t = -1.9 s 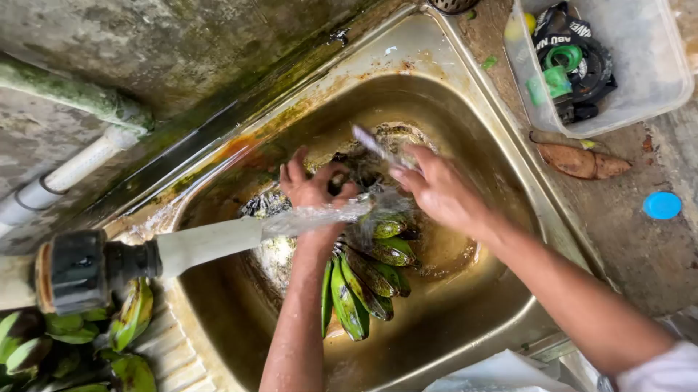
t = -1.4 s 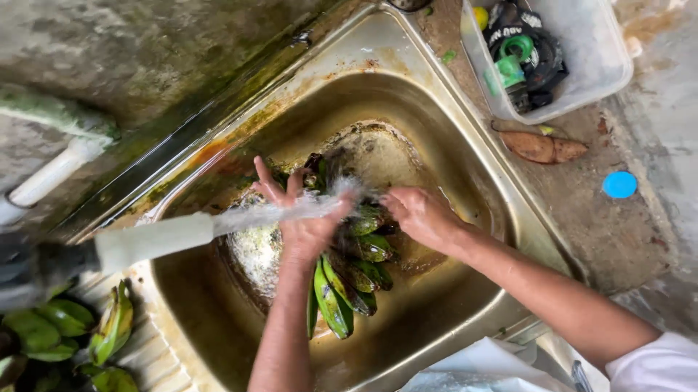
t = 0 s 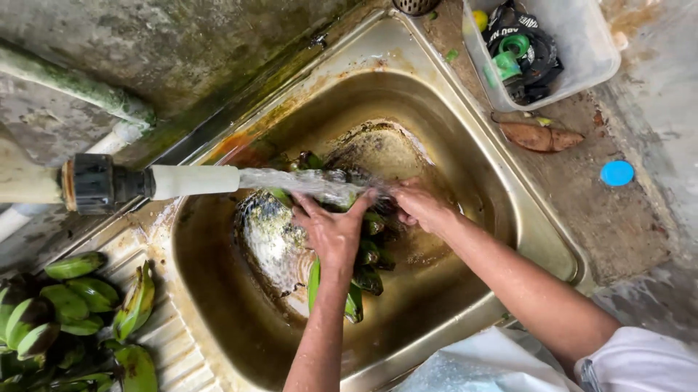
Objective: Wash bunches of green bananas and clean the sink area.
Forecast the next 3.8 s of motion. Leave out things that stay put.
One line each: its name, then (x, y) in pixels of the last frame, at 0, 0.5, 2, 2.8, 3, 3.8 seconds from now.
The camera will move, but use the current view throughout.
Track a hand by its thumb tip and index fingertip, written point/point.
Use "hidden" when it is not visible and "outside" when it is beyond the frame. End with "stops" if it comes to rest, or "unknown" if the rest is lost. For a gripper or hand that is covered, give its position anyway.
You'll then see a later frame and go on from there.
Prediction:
bunch of green bananas: (340, 234) (299, 237) (344, 252) (320, 263) (254, 366) outside
purple and orange toothbrush: (384, 193) (320, 170) (380, 184) (459, 144) (422, 172) (427, 224)
left hand: (374, 197)/(287, 190) (255, 218)/(251, 202) (328, 259)/(312, 253) (317, 289)/(297, 266) outside/(226, 390) outside
right hand: (391, 187)/(392, 195) (349, 193)/(352, 196) (402, 209)/(395, 199) (476, 181)/(471, 174) (441, 209)/(434, 193) (465, 242)/(447, 224)

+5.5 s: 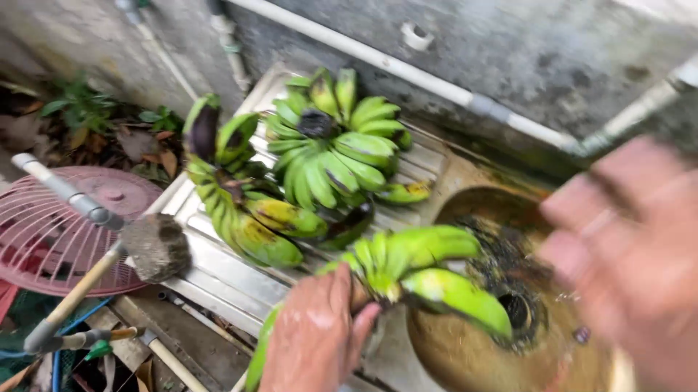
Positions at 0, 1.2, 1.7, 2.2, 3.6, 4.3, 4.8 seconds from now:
bunch of green bananas: (393, 278) hidden hidden (395, 314) (538, 275) (549, 269) (550, 269)
purple and orange toothbrush: hidden hidden hidden hidden (568, 347) (585, 323) (559, 326)

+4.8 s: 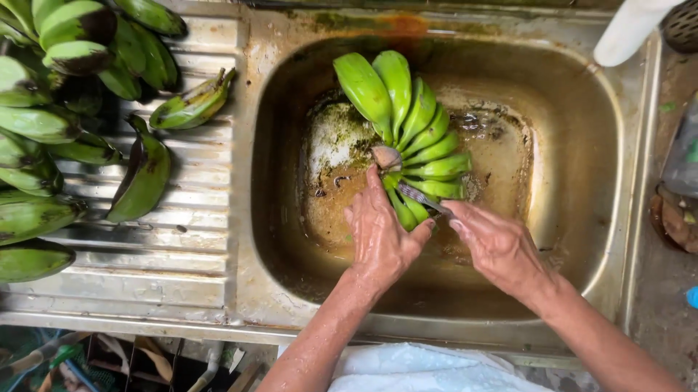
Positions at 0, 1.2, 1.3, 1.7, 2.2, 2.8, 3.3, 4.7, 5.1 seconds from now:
bunch of green bananas: (406, 136) (371, 160) (375, 169) (394, 157) (435, 162) (445, 160) (418, 162) (436, 172) (430, 180)
purple and orange toothbrush: (431, 204) (441, 204) (406, 223) (409, 220) (418, 200) (449, 216) (444, 129) outside hidden
left hand: (429, 224)/(366, 165) (363, 237)/(328, 166) (366, 237)/(335, 166) (405, 227)/(356, 149) (445, 227)/(416, 164) (447, 225)/(420, 160) (400, 217)/(378, 150) (437, 179)/(423, 174) (427, 169)/(418, 164)
right hand: (460, 226)/(448, 198) (466, 236)/(457, 222) (433, 248)/(424, 235) (429, 252)/(425, 237) (439, 235)/(437, 216) (469, 260)/(466, 241) (470, 137)/(471, 153) outside unknown

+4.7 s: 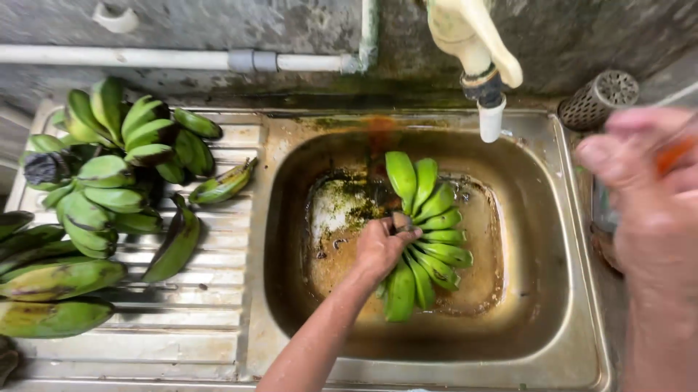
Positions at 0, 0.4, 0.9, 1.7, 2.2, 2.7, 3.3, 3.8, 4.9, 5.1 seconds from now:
bunch of green bananas: (423, 234) (419, 241) (443, 234) (489, 225) (460, 217) (455, 205) (441, 217) (435, 215) (438, 207) (442, 209)
purple and orange toothbrush: (674, 150) hidden hidden (530, 170) (512, 204) (490, 212) (476, 231) (451, 236) (487, 222) (475, 204)
cream plastic tap handle: (491, 44) (448, 12) hidden hidden hidden hidden hidden hidden hidden hidden
left hand: (424, 239)/(413, 237) (416, 232)/(408, 229) (431, 225)/(423, 223) (487, 218)/(481, 204) (454, 220)/(454, 209) (461, 262)/(419, 193) (433, 254)/(408, 185) (428, 250)/(406, 186) (454, 232)/(400, 179) (448, 233)/(404, 178)
right hand: (581, 151)/(591, 152) (484, 8)/(483, 29) (598, 77)/(572, 87) (503, 196)/(520, 183) (489, 216)/(499, 217) (461, 215)/(494, 218) (501, 254)/(491, 232) (470, 263)/(474, 254) (522, 244)/(522, 250) (505, 222)/(488, 197)

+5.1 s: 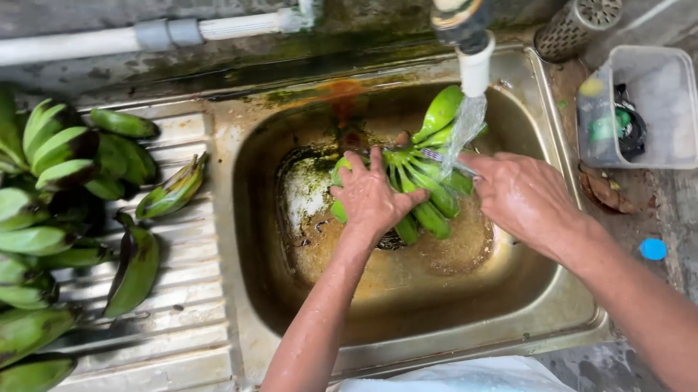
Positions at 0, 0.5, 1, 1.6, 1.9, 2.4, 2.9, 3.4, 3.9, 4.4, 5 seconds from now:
bunch of green bananas: (417, 174) (418, 164) (425, 158) (438, 167) (444, 166) (445, 176) (445, 178) (441, 178) (446, 172) (451, 185) (438, 192)
purple and orange toothbrush: (452, 164) (420, 174) (462, 187) (467, 182) (478, 176) (459, 192) (495, 224) (469, 164) (476, 158) (476, 192) (453, 175)
left hand: (428, 199)/(371, 147) (424, 199)/(381, 154) (445, 204)/(389, 146) (446, 223)/(415, 165) (450, 221)/(404, 159) (431, 219)/(409, 175) (464, 206)/(410, 176) (458, 215)/(419, 159) (451, 217)/(433, 172) (462, 197)/(424, 168) (472, 217)/(423, 186)
right hand: (487, 179)/(465, 154) (447, 205)/(430, 197) (485, 221)/(466, 181) (481, 201)/(467, 173) (493, 201)/(480, 177) (474, 244)/(460, 192) (522, 273)/(492, 226) (473, 212)/(494, 160) (486, 211)/(493, 193) (467, 240)/(501, 196) (485, 196)/(472, 192)

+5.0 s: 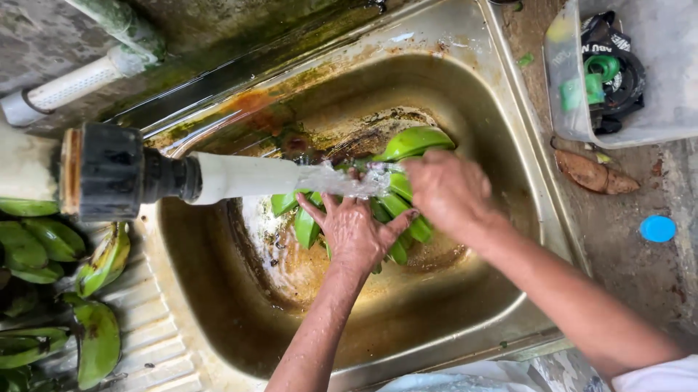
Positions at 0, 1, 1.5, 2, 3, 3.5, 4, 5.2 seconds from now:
bunch of green bananas: (376, 194) (377, 221) (378, 219) (382, 224) (365, 227) (358, 231) (350, 229) (365, 229)
purple and orange toothbrush: (390, 168) (416, 190) (417, 205) (470, 187) (444, 196) (394, 221) (410, 192) (405, 182)
left hand: (416, 218)/(361, 187) (417, 265)/(365, 209) (418, 264)/(363, 198) (412, 263)/(355, 207) (372, 279)/(354, 197) (363, 282)/(334, 192) (343, 278)/(280, 213) (356, 275)/(309, 240)
right hand: (431, 187)/(419, 182) (466, 215)/(437, 193) (459, 214)/(440, 206) (509, 206)/(472, 189) (498, 194)/(472, 180) (429, 199)/(436, 216) (405, 214)/(408, 207) (392, 211)/(398, 189)

